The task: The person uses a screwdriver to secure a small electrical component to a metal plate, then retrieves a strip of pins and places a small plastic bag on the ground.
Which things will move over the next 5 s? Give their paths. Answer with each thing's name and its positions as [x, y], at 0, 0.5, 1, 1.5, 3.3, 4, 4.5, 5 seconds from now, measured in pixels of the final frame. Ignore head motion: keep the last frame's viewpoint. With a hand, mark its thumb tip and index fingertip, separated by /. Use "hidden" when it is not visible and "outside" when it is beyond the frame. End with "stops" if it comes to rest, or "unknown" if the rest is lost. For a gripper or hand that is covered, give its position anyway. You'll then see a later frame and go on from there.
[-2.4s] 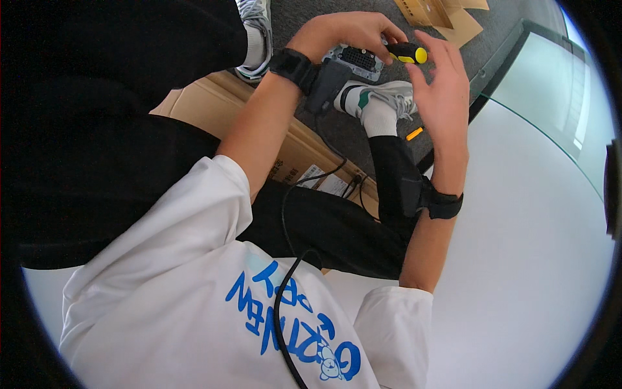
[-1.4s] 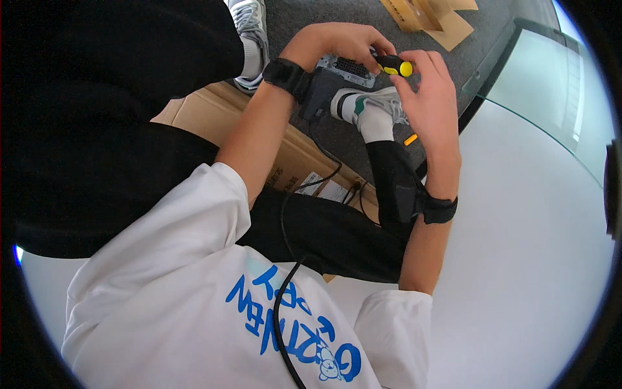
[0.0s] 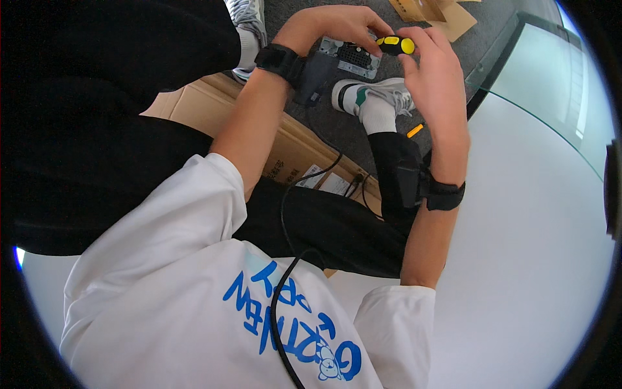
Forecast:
left hand: [376, 55]/[391, 41] [373, 58]/[388, 45] [374, 56]/[386, 45] [374, 56]/[387, 45] [376, 64]/[387, 54] [372, 59]/[385, 52] [373, 62]/[386, 54] [375, 67]/[383, 59]
right hand: [388, 43]/[405, 36] [386, 42]/[395, 27] [397, 43]/[403, 25] [389, 51]/[397, 29] [397, 52]/[409, 41] [390, 57]/[398, 41] [392, 58]/[406, 34] [393, 57]/[408, 33]

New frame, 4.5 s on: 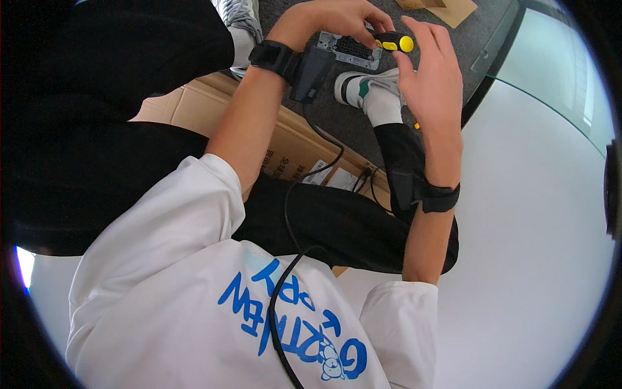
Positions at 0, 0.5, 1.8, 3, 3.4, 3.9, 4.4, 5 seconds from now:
black and yellow screwdriver: [391, 41] [390, 42] [383, 32] [378, 51] [394, 51] [392, 59] [395, 70] [386, 65]
left hand: [375, 51]/[388, 42] [377, 56]/[385, 48] [370, 51]/[389, 42] [330, 28]/[320, 15] [333, 47]/[325, 33] [338, 50]/[329, 44] [329, 49]/[328, 43] [331, 50]/[328, 43]
right hand: [394, 47]/[406, 20] [395, 45]/[409, 19] [400, 35]/[404, 19] [382, 61]/[384, 37] [379, 50]/[409, 51] [393, 70]/[392, 51] [393, 75]/[394, 58] [386, 71]/[388, 57]

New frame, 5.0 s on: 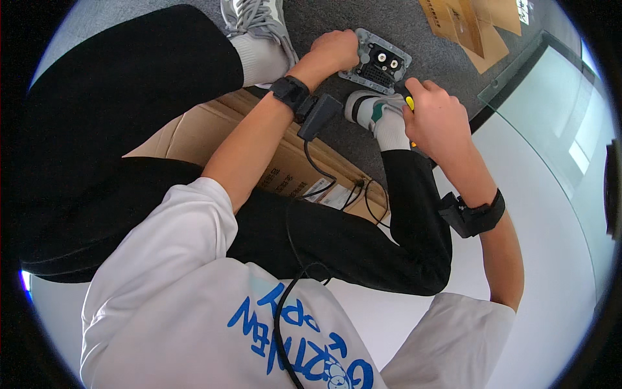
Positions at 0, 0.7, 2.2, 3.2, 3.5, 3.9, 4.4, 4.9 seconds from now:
black and yellow screwdriver: [410, 101] [413, 90] [426, 121] [422, 118] [427, 116] [429, 100] [426, 87] [421, 72]
left hand: [348, 57]/[345, 46] [350, 60]/[343, 43] [350, 40]/[324, 6] [360, 45]/[328, 8] [360, 44]/[328, 8] [360, 43]/[346, 6] [399, 80]/[411, 68] [400, 75]/[401, 60]
right hand: [409, 108]/[414, 93] [411, 93]/[418, 89] [427, 134]/[435, 118] [421, 125]/[427, 114] [427, 114]/[424, 106] [440, 81]/[435, 92] [440, 81]/[453, 78] [435, 102]/[441, 96]

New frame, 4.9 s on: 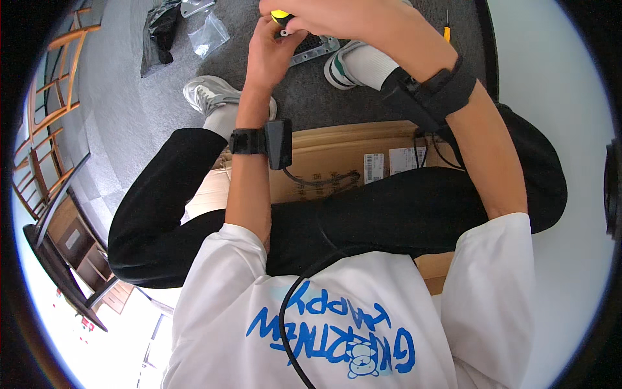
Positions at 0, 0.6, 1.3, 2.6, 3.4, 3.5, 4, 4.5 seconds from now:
black and yellow screwdriver: [283, 18] [290, 7] [298, 9] [289, 15] [293, 24] stops
left hand: [303, 30]/[295, 22] [304, 23]/[297, 10] stops
right hand: [287, 24]/[291, 13] [300, 7]/outside [300, 1]/outside [298, 8]/[285, 1] [294, 9]/outside [295, 5]/outside [299, 6]/outside [298, 6]/outside

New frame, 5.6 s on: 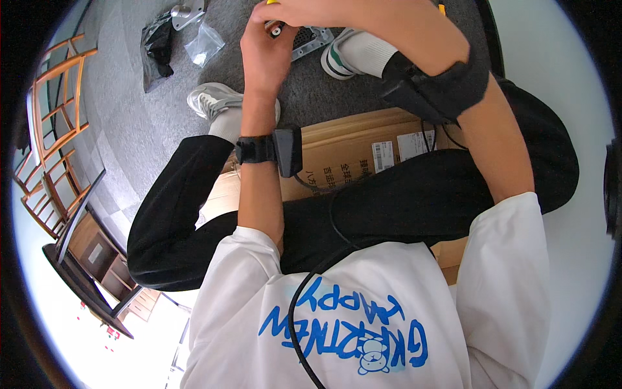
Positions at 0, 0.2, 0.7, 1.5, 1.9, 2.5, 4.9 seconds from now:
black and yellow screwdriver: [273, 6] [276, 13] [277, 13] [277, 6] [284, 22] hidden outside
left hand: [295, 21]/[286, 10] [294, 19]/[286, 8] [294, 18]/[283, 4] [295, 23]/[286, 8] [298, 18]/[291, 6] [297, 19]/[287, 8] [244, 25]/[242, 14]
right hand: [283, 2]/outside [278, 8]/outside [272, 12]/outside [284, 6]/outside [283, 0]/outside [281, 4]/outside outside

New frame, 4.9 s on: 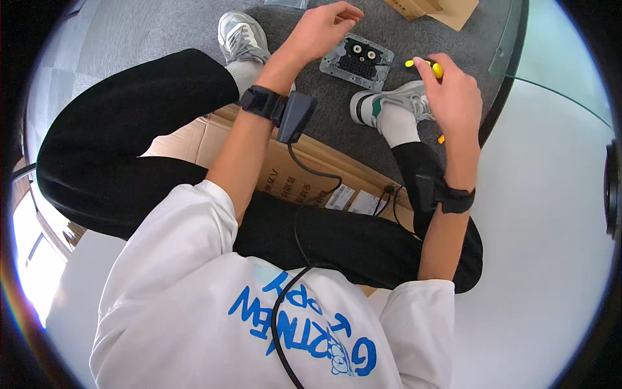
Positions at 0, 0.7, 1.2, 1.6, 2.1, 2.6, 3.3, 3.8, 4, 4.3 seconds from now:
black and yellow screwdriver: [419, 65] [418, 64] [418, 64] [414, 61] [404, 61] [406, 62] [402, 61] [330, 110] stops
right hand: [418, 70]/[430, 50] [413, 66]/[428, 51] [418, 70]/[429, 51] [413, 68]/[425, 51] [411, 73]/[407, 48] [406, 68]/[413, 48] [399, 75]/[402, 44] [391, 80]/[394, 37] [381, 112]/[376, 74] [396, 106]/[396, 82]

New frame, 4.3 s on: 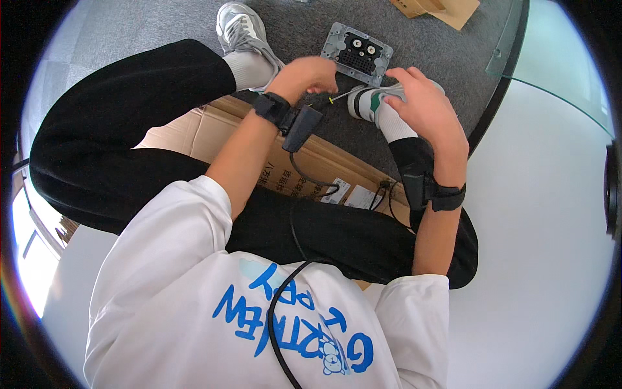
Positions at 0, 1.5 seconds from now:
black and yellow screwdriver: [328, 100] [413, 72]
left hand: [330, 89]/[321, 88] [328, 51]/[321, 54]
right hand: [391, 99]/[393, 75] [410, 77]/[415, 67]

